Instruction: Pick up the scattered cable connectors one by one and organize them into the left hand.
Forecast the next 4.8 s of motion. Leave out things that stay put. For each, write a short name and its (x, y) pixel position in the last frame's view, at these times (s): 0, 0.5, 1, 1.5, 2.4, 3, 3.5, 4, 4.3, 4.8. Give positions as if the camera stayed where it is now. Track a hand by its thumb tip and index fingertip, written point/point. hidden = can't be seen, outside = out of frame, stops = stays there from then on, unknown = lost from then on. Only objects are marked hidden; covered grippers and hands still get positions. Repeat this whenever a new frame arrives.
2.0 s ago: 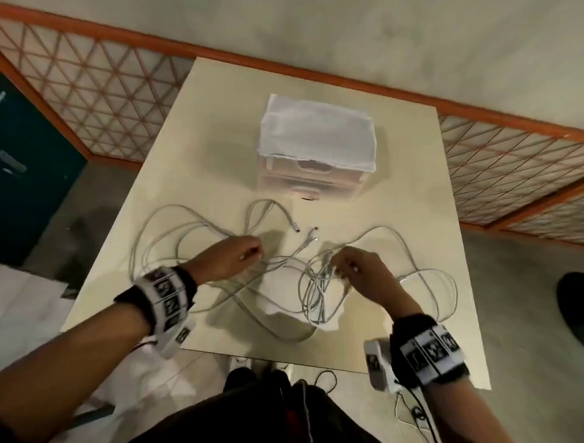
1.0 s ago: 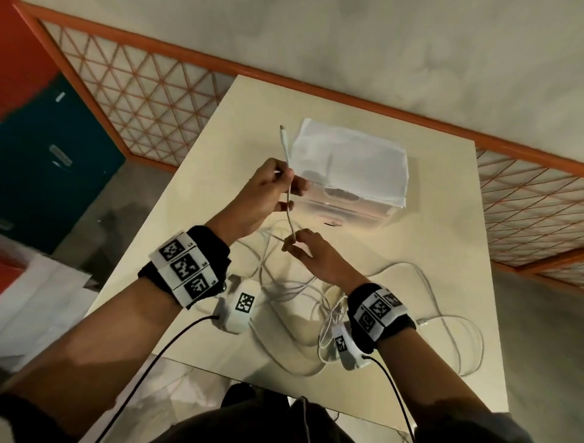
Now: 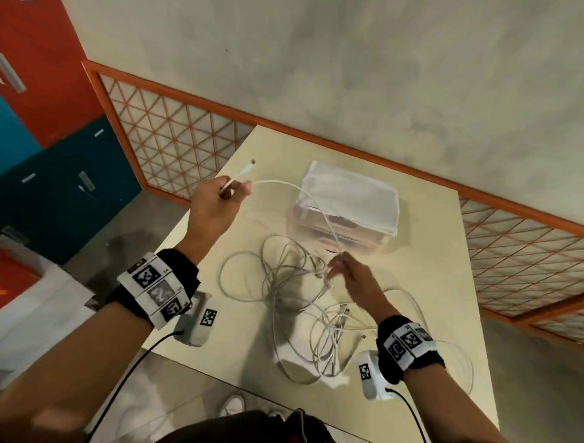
bunch of white cables: (299, 297) (318, 300) (315, 303) (319, 297) (322, 307) (327, 311) (331, 311) (338, 311) (332, 306) (314, 295)
left hand: (248, 181)/(245, 195) (232, 187)/(243, 209) (286, 214)/(303, 216) (259, 165)/(267, 188) (249, 230)/(252, 230) (299, 252)/(291, 257) (308, 255)/(304, 267) (339, 247)/(338, 251) (337, 244)/(338, 250) (294, 175)/(309, 175)
right hand: (340, 262)/(332, 267) (399, 140)/(379, 146) (321, 239)/(325, 238) (344, 242)/(359, 264) (377, 203)/(370, 212) (398, 314)/(393, 303) (378, 341)/(387, 338) (353, 259)/(363, 251) (337, 248)/(352, 248) (310, 294)/(314, 309)

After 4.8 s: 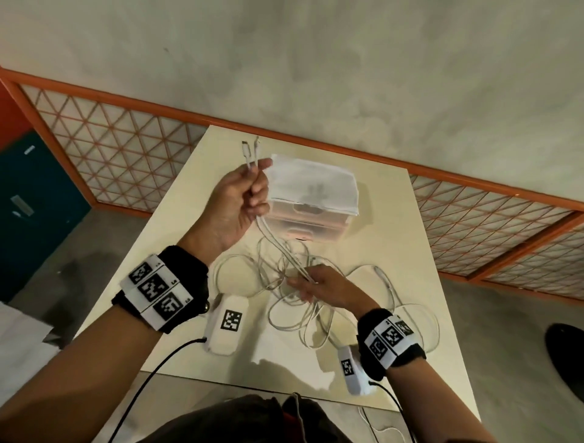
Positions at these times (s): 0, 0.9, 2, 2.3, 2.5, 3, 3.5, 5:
bunch of white cables: (290, 279) (300, 285) (302, 285) (296, 281) (300, 282) (314, 295) (324, 311) (310, 295)
left hand: (255, 167)/(269, 164) (274, 178)/(280, 194) (295, 215)/(292, 237) (279, 180)/(283, 201) (264, 186)/(267, 207) (261, 229)/(253, 244) (250, 330)/(243, 336) (280, 252)/(291, 257)
right hand: (287, 280)/(292, 293) (308, 239)/(311, 252) (306, 222)/(314, 231) (312, 269)/(310, 276) (323, 258)/(318, 266) (389, 204)/(377, 208) (363, 341)/(387, 379) (310, 251)/(311, 255)

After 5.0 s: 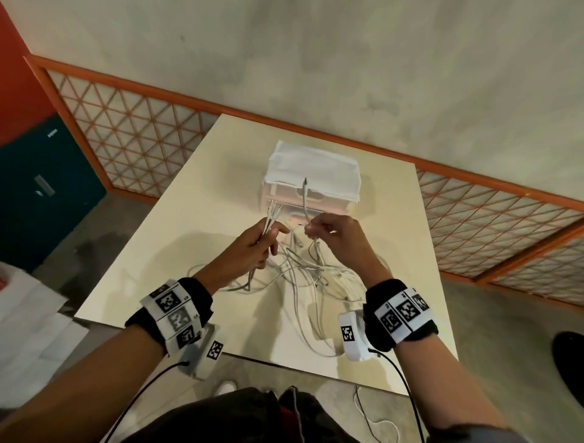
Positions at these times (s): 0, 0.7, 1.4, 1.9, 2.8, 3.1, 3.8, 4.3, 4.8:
bunch of white cables: (304, 269) (293, 268) (301, 271) (302, 265) (311, 251) (314, 255) (328, 248) (336, 262) (328, 267)
left hand: (277, 226)/(288, 234) (258, 195)/(263, 215) (297, 247)/(268, 234) (289, 212)/(287, 222) (226, 185)/(239, 194) (292, 203)/(300, 212) (262, 190)/(263, 200) (254, 230)/(259, 239) (312, 220)/(317, 237)
right hand: (307, 228)/(308, 232) (301, 259)/(301, 271) (317, 238)/(308, 243) (317, 246)/(308, 251) (344, 198)/(337, 205) (311, 204)/(307, 214) (355, 205)/(353, 214) (366, 180)/(363, 187) (322, 219)/(324, 224)

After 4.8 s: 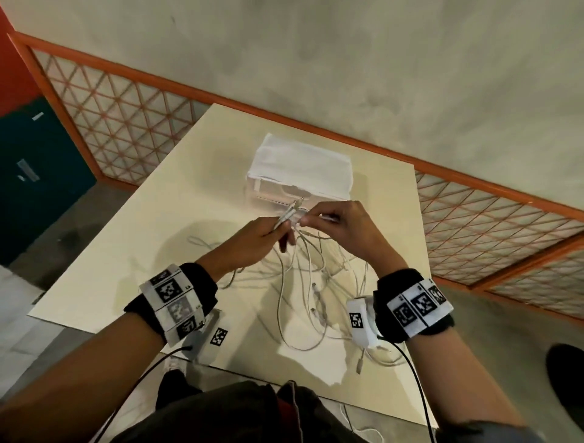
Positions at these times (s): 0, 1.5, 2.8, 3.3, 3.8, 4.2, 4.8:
bunch of white cables: (306, 274) (308, 276) (276, 273) (299, 272) (294, 256) (302, 257) (295, 254)
left hand: (291, 220)/(295, 240) (259, 226)/(250, 244) (270, 134)/(281, 168) (271, 226)/(265, 220) (236, 150)/(233, 160) (226, 174)/(214, 183) (260, 192)/(237, 200)
right hand: (301, 220)/(304, 225) (348, 217)/(363, 223) (258, 252)/(261, 258) (280, 233)/(294, 243) (288, 232)/(290, 252) (299, 208)/(295, 234) (281, 240)/(295, 253)

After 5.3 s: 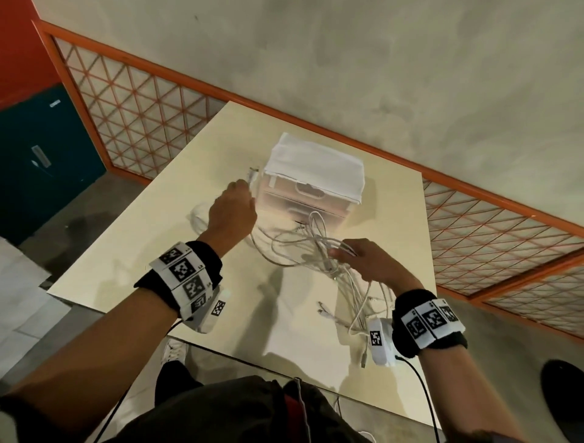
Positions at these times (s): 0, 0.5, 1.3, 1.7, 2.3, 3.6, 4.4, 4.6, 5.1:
bunch of white cables: (318, 251) (321, 255) (331, 251) (336, 269) (326, 287) (313, 275) (303, 281) (303, 281) (310, 284)
left hand: (252, 197)/(244, 194) (311, 205)/(303, 221) (296, 186)/(273, 187) (292, 219)/(273, 209) (289, 299)/(281, 283) (298, 262)/(278, 253) (258, 185)/(270, 206) (251, 176)/(257, 201) (308, 212)/(308, 229)
right hand: (328, 249)/(344, 264) (330, 205)/(331, 243) (359, 240)/(370, 269) (373, 268)/(387, 298) (341, 322)/(343, 316) (348, 255)/(343, 247) (317, 266)/(318, 289) (339, 264)/(337, 278) (333, 209)/(332, 209)

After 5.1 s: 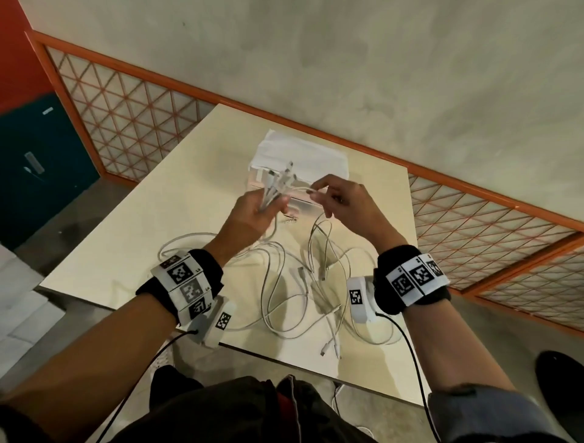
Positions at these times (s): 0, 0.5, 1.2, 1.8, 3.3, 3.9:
bunch of white cables: (292, 265) (291, 272) (290, 265) (294, 265) (291, 276) (298, 279)
left hand: (288, 196)/(288, 212) (245, 201)/(232, 205) (281, 185)/(277, 208) (253, 220)/(251, 217) (275, 256)/(257, 259) (270, 278)/(253, 278)
right hand: (313, 194)/(312, 194) (350, 212)/(344, 213) (311, 222)/(320, 227) (354, 186)/(344, 193) (330, 230)/(325, 243) (341, 321)/(328, 325)

